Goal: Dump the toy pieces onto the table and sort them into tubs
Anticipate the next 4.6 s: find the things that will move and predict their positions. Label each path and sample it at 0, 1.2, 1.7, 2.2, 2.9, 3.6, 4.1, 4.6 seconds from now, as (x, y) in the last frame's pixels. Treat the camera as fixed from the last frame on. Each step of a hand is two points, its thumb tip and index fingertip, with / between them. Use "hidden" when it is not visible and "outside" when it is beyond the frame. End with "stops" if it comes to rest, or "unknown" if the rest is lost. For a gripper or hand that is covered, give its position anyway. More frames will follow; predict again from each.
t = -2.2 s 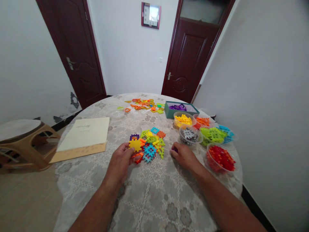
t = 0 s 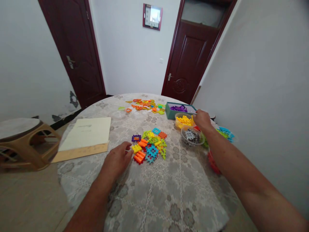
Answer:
yellow ridged piece: (137, 148) (137, 148) (137, 148) (137, 148) (146, 151) (182, 114) hidden hidden
yellow ridged piece: hidden (161, 141) (156, 145) (156, 146) (149, 153) (183, 116) hidden hidden
orange ridged piece: (140, 156) (139, 158) (130, 156) (127, 155) (127, 155) (127, 155) (127, 156) (132, 157)
left hand: (132, 150)/(132, 147) (136, 163)/(139, 155) (129, 161)/(133, 150) (137, 156)/(134, 148) (143, 157)/(149, 147) (127, 150)/(127, 143) (128, 163)/(130, 148) (135, 161)/(138, 144)
right hand: (195, 115)/(196, 114) (163, 140)/(160, 142) (158, 146)/(157, 143) (156, 147)/(154, 144) (150, 153)/(148, 148) (181, 112)/(182, 112) (180, 114)/(179, 113) (149, 154)/(145, 147)

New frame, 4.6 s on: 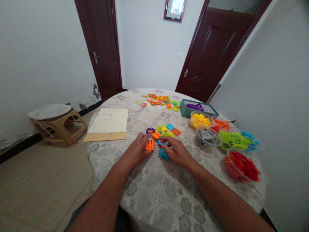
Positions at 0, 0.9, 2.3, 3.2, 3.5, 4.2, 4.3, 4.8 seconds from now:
orange ridged piece: (150, 145) (167, 142) (175, 138) (188, 137) (183, 141) (231, 120) (231, 121) hidden
orange ridged piece: (156, 135) (156, 135) (155, 135) (158, 135) (165, 139) (231, 119) (233, 119) hidden
red window square tile: (148, 146) (158, 142) (154, 143) (158, 144) (158, 144) (156, 143) (154, 143) (151, 144)
left hand: (149, 150)/(152, 135) (158, 148)/(160, 131) (153, 140)/(154, 138) (158, 138)/(155, 134) (163, 144)/(162, 137) (155, 141)/(154, 137) (153, 139)/(151, 136) (146, 141)/(144, 135)
right hand: (162, 146)/(159, 140) (162, 148)/(162, 141) (170, 144)/(166, 141) (168, 145)/(165, 140) (168, 145)/(167, 140) (232, 124)/(230, 120) (234, 123)/(234, 119) (238, 119)/(233, 117)

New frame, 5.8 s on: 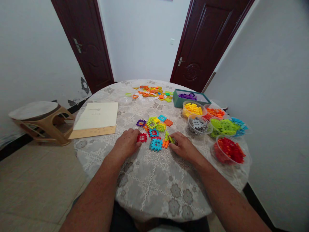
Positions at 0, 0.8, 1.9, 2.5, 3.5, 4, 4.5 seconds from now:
blue lattice square tile: (156, 144) (158, 144) (167, 133) (159, 142) (257, 123) (241, 125) hidden
blue square tile: hidden (157, 148) (156, 140) (158, 141) (257, 123) (239, 126) hidden
left hand: (139, 142)/(139, 138) (153, 152)/(157, 135) (150, 141)/(155, 139) (151, 141)/(159, 136) (153, 138)/(157, 134) (150, 136)/(153, 132) (133, 134)/(133, 127)
right hand: (171, 144)/(168, 141) (162, 151)/(158, 138) (169, 140)/(165, 132) (162, 150)/(159, 137) (255, 123)/(260, 121) (252, 124)/(258, 124) (252, 122)/(251, 116)

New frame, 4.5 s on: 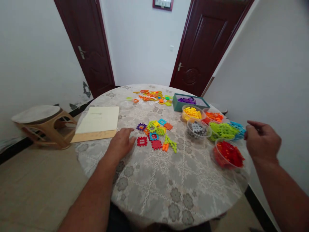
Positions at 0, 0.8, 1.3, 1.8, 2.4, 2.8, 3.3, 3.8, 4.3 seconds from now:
green triangle piece: (173, 146) (173, 146) (168, 146) (167, 146) (161, 148) (156, 142) (144, 133) (145, 133) (146, 135)
green lattice piece: (168, 140) (168, 140) (166, 142) (166, 145) (155, 146) (155, 140) (144, 131) (145, 131) (146, 133)
green lattice square tile: (161, 131) (161, 131) (161, 131) (161, 131) (161, 131) (161, 131) (162, 132) (159, 137) (159, 136)
left hand: (134, 137)/(134, 131) (146, 143)/(147, 138) (152, 144)/(153, 140) (155, 149)/(157, 145) (160, 145)/(160, 137) (158, 141)/(157, 139) (144, 134)/(142, 130) (143, 135)/(142, 131) (145, 138)/(144, 132)
right hand: (250, 126)/(249, 120) (173, 143)/(171, 141) (169, 138)/(169, 138) (168, 140)/(169, 140) (162, 143)/(164, 140) (165, 138)/(163, 132) (164, 141)/(163, 136) (164, 141)/(162, 134) (163, 142)/(161, 138)

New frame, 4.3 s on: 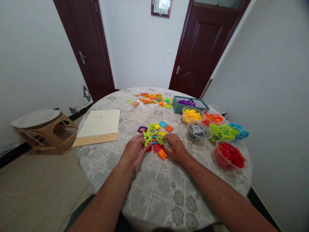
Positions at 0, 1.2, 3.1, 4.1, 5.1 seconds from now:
orange ridged piece: (162, 154) (162, 154) (162, 154) (162, 154) (172, 140)
green triangle piece: (148, 137) (168, 147) hidden hidden hidden
green lattice piece: (148, 135) (167, 146) hidden hidden hidden
green lattice square tile: (160, 139) (169, 147) hidden hidden hidden
left hand: (146, 141)/(145, 135) (168, 150)/(164, 136) (164, 146)/(162, 142) (137, 146)/(139, 138) (149, 153)/(148, 148)
right hand: (164, 144)/(163, 140) (169, 149)/(170, 146) unknown

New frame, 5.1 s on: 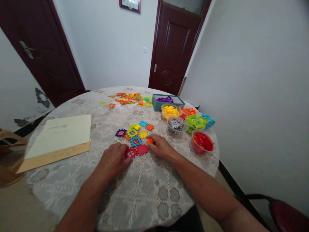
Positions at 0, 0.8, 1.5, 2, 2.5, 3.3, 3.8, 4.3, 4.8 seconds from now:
orange ridged piece: (150, 140) (150, 139) (166, 115) hidden hidden hidden hidden hidden hidden
red window square tile: (131, 153) (132, 151) (130, 153) (129, 151) (128, 152) (132, 153) (143, 149) (207, 127) (202, 137)
red solid square tile: (142, 150) (142, 150) (142, 150) (142, 150) (142, 150) (137, 152) (143, 151) (207, 128) (203, 138)
left hand: (130, 158)/(128, 153) (129, 156)/(129, 148) (127, 158)/(129, 150) (127, 157)/(129, 149) (126, 158)/(128, 148) (131, 160)/(139, 144) (138, 154)/(139, 141) (136, 152)/(136, 144) (132, 151)/(133, 144)
right hand: (149, 145)/(145, 139) (150, 144)/(147, 136) (169, 117)/(166, 113) (191, 105)/(191, 105) (156, 138)/(154, 136) (140, 153)/(140, 147) (146, 152)/(144, 146) (208, 127)/(207, 120) (208, 130)/(203, 129)

